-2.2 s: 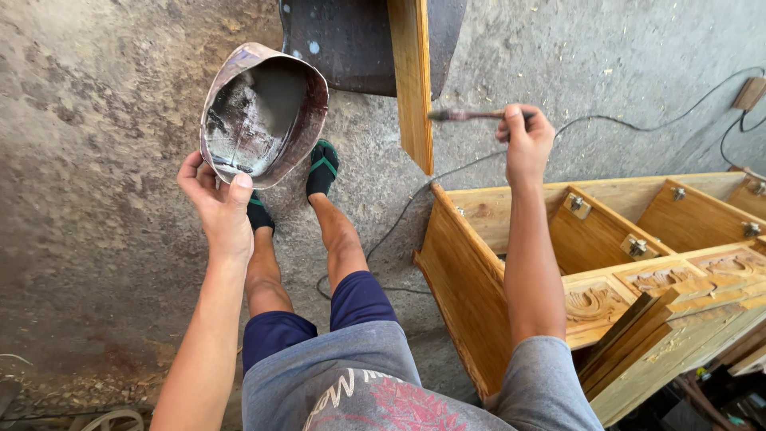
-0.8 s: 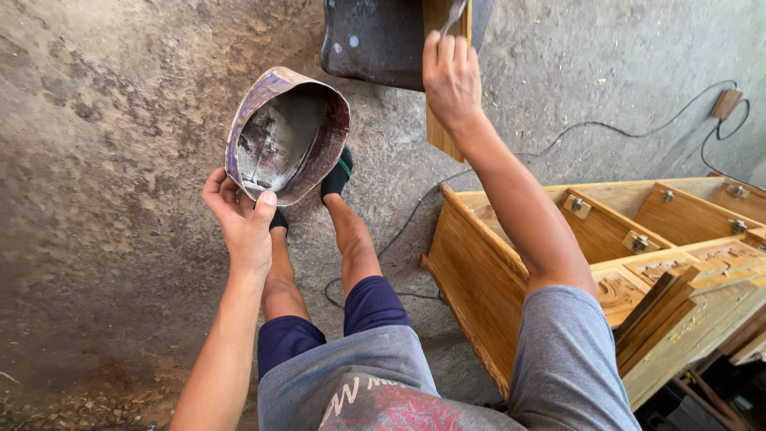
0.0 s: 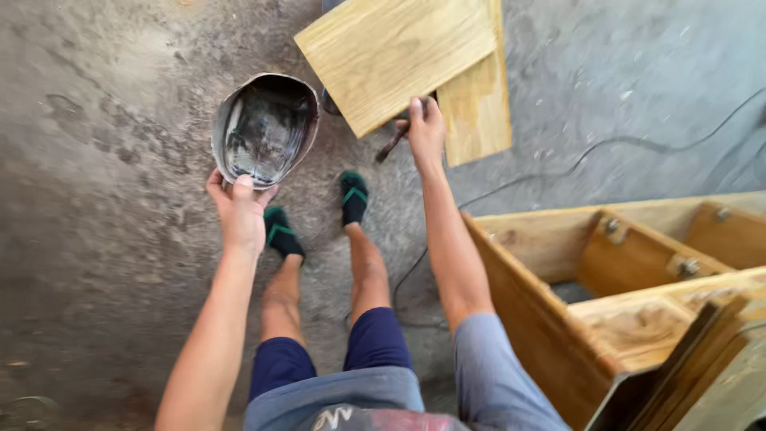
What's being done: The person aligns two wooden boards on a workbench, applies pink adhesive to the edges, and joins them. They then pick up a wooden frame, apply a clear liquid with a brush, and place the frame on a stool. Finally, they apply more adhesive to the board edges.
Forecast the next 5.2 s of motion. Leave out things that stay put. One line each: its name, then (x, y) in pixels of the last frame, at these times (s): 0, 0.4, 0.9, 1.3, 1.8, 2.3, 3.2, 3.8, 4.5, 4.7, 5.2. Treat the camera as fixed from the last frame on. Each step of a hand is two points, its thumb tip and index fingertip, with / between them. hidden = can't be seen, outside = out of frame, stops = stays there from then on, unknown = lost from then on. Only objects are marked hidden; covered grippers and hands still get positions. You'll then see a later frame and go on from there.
cut plastic container: (266, 132) (187, 189) outside outside outside outside hidden hidden hidden hidden hidden
small paintbrush: (397, 136) (381, 143) outside outside outside outside hidden hidden hidden hidden hidden
wide wooden panel with moulded edge: (397, 54) (394, 40) (394, 40) (394, 40) (394, 40) (394, 40) (394, 40) (394, 40) (393, 35) outside outside
thin wooden panel: (476, 108) (476, 108) (476, 108) (476, 108) (476, 108) (476, 108) (476, 108) (476, 108) (458, 107) (452, 66) (433, 54)
white lighter: hidden hidden outside outside outside outside outside (408, 275) (481, 147) (497, 119) hidden
left hand: (248, 181)/(229, 169) (175, 254)/(160, 242) outside outside outside outside outside (266, 171)/(280, 146) (325, 97)/(345, 70) (312, 54)/(313, 18) (298, 48)/outside
right hand: (426, 104)/(420, 104) (438, 150)/(429, 128) outside outside outside outside outside (394, 260)/(401, 253) (478, 117)/(493, 108) (475, 125)/(490, 117) (467, 119)/(477, 111)

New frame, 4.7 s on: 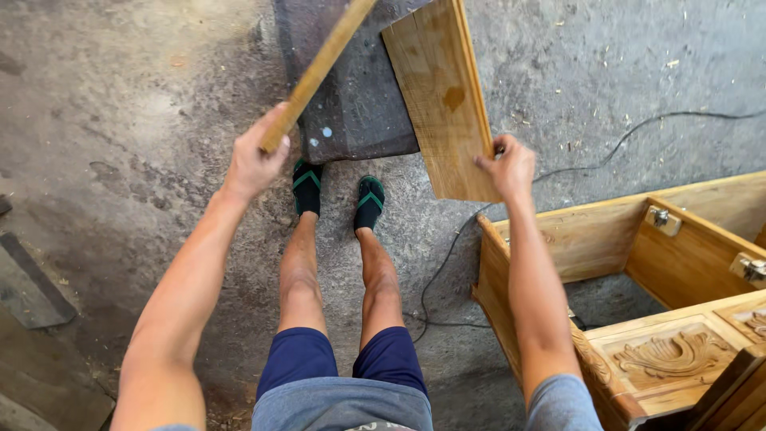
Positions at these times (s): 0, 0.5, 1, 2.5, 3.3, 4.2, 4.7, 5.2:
wide wooden panel with moulded edge: (321, 66) (328, 62) (323, 73) (313, 103) stops
thin wooden panel: (445, 98) (416, 102) (415, 108) (438, 140) stops
white lighter: (499, 150) hidden hidden (484, 220) (258, 210) hidden hidden hidden
left hand: (287, 141)/(281, 109) (273, 140)/(270, 102) (275, 143)/(268, 96) (239, 349)/(207, 322) (118, 394)/(84, 374) outside outside outside
right hand: (475, 158)/(492, 147) (458, 167)/(467, 160) (454, 169)/(465, 160) (500, 214)/(476, 221) (273, 184)/(250, 201) outside outside outside

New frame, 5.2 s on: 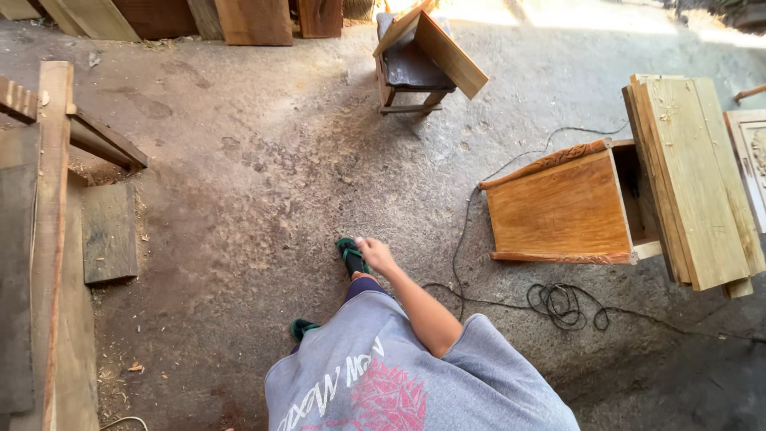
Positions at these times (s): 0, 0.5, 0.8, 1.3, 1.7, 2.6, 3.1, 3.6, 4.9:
white lighter: hidden hidden hidden hidden hidden (15, 313) outside outside outside
left hand: (243, 385)/(234, 383) (202, 393)/(201, 385) (203, 366)/(205, 360) (242, 315)/(242, 330) (235, 286)/(242, 302) (33, 316)/(41, 319) outside outside outside
right hand: (356, 234)/(360, 247) (314, 239)/(316, 254) (324, 227)/(325, 242) (422, 204)/(424, 223) (405, 171)/(404, 180) (5, 305)/(6, 298) outside outside outside

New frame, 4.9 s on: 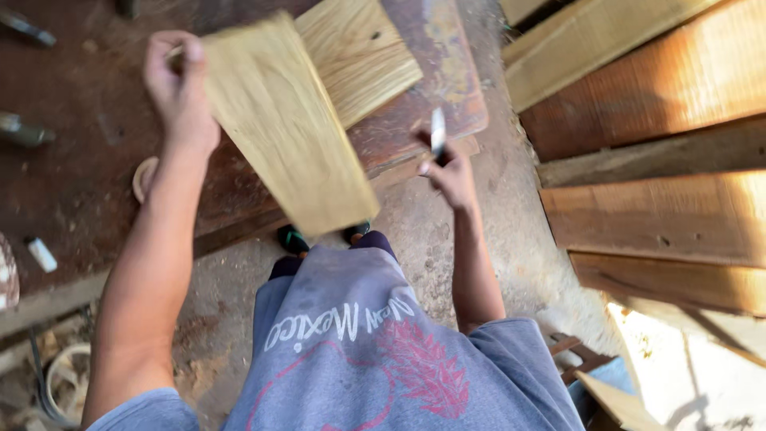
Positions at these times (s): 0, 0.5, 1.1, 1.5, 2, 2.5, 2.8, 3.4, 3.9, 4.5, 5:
black-handled knife: (438, 135) (471, 198) (459, 179) (444, 167) (450, 185) (300, 214) (358, 220) (450, 219) (481, 193) (470, 160) (473, 164)
round wooden paddle with pink adhesive: (145, 180) (145, 180) (145, 180) (145, 180) (165, 181) (252, 176) (320, 176) (420, 128) (458, 73) stops
narrow wooden board: (287, 126) (432, 175) (427, 142) (423, 127) stops
wide wooden board with a knot: (359, 54) (359, 54) (299, 67) (289, 66) (313, 28) stops
left hand: (209, 50)/(206, 52) (478, 80)/(462, 83) (365, 87)/(376, 58) (296, 142)/(280, 117) (167, 218)/(144, 209) (242, 207)/(231, 205) (303, 203)/(291, 199) (398, 151)/(390, 145) (445, 94)/(440, 81) stops
right hand: (418, 168)/(424, 135) (450, 197)/(453, 191) (448, 166)/(443, 165) (435, 150)/(437, 154) (442, 182)/(450, 177) (310, 226)/(309, 218) (363, 233)/(367, 225) (456, 235)/(460, 228) (480, 201)/(486, 196) (468, 168)/(470, 165) (469, 172)/(472, 168)

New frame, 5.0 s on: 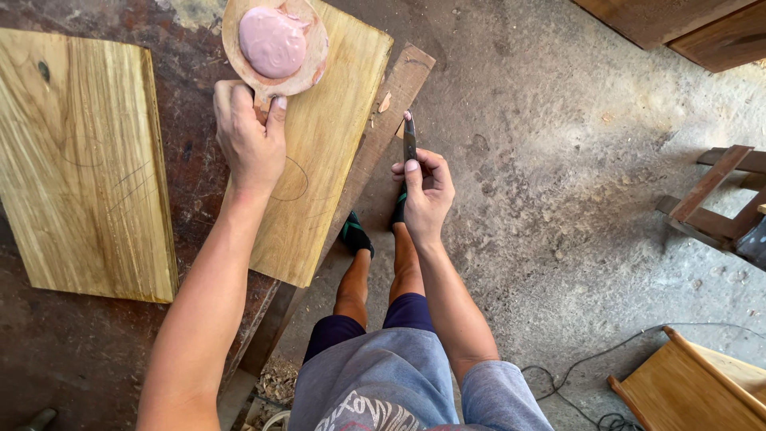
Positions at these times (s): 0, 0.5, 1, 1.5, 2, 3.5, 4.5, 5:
black-handled knife: (409, 144) (403, 141) (406, 96) (417, 118) (432, 93) (396, 91) (426, 102) (436, 89)
round wooden paddle with pink adhesive: (275, 46) (288, 51) (282, 50) (286, 54) (287, 50) (287, 45) (297, 49) (305, 49)
left hand: (285, 99)/(259, 96) (295, 105)/(271, 91) (296, 103)/(270, 99) (298, 102)/(271, 100) (298, 102)/(269, 101) (297, 102)/(269, 103) (301, 101)/(272, 88) (305, 99)/(274, 92)
right hand: (411, 162)/(412, 151) (407, 152)/(407, 144) (402, 121)/(404, 106) (413, 140)/(417, 126) (436, 117)/(436, 101) (384, 122)/(393, 105) (443, 131)/(443, 113) (443, 113)/(441, 96)

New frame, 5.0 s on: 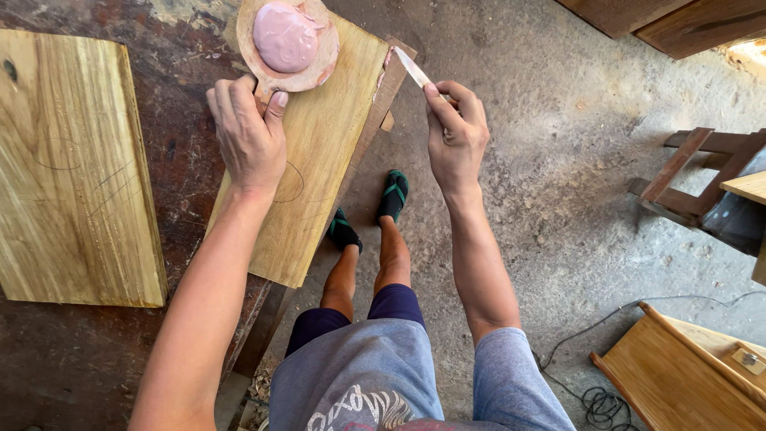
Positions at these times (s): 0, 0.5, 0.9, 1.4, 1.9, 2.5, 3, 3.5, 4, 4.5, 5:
black-handled knife: (421, 79) (401, 108) (396, 118) (400, 99) (391, 124) (400, 132) (354, 110) (327, 104) (393, 126) (386, 137) (386, 133)
round wooden paddle with pink adhesive: (287, 42) (288, 44) (286, 44) (288, 44) (287, 44) (291, 49) (306, 50) (305, 49) (304, 47) (301, 57) (301, 53)
left hand: (291, 93)/(258, 87) (289, 92)/(257, 87) (290, 92)/(257, 87) (291, 92)/(258, 88) (291, 92)/(259, 88) (290, 94)/(261, 89) (299, 98)/(273, 93) (295, 96)/(269, 88) stops
right hand: (429, 103)/(427, 86) (410, 133)/(408, 118) (402, 143)/(402, 129) (401, 130)/(404, 113) (401, 147)/(401, 134) (403, 153)/(401, 141) (382, 138)/(373, 122) (356, 123)/(342, 105) (401, 147)/(401, 130) (391, 159)/(391, 143) (406, 154)/(400, 139)

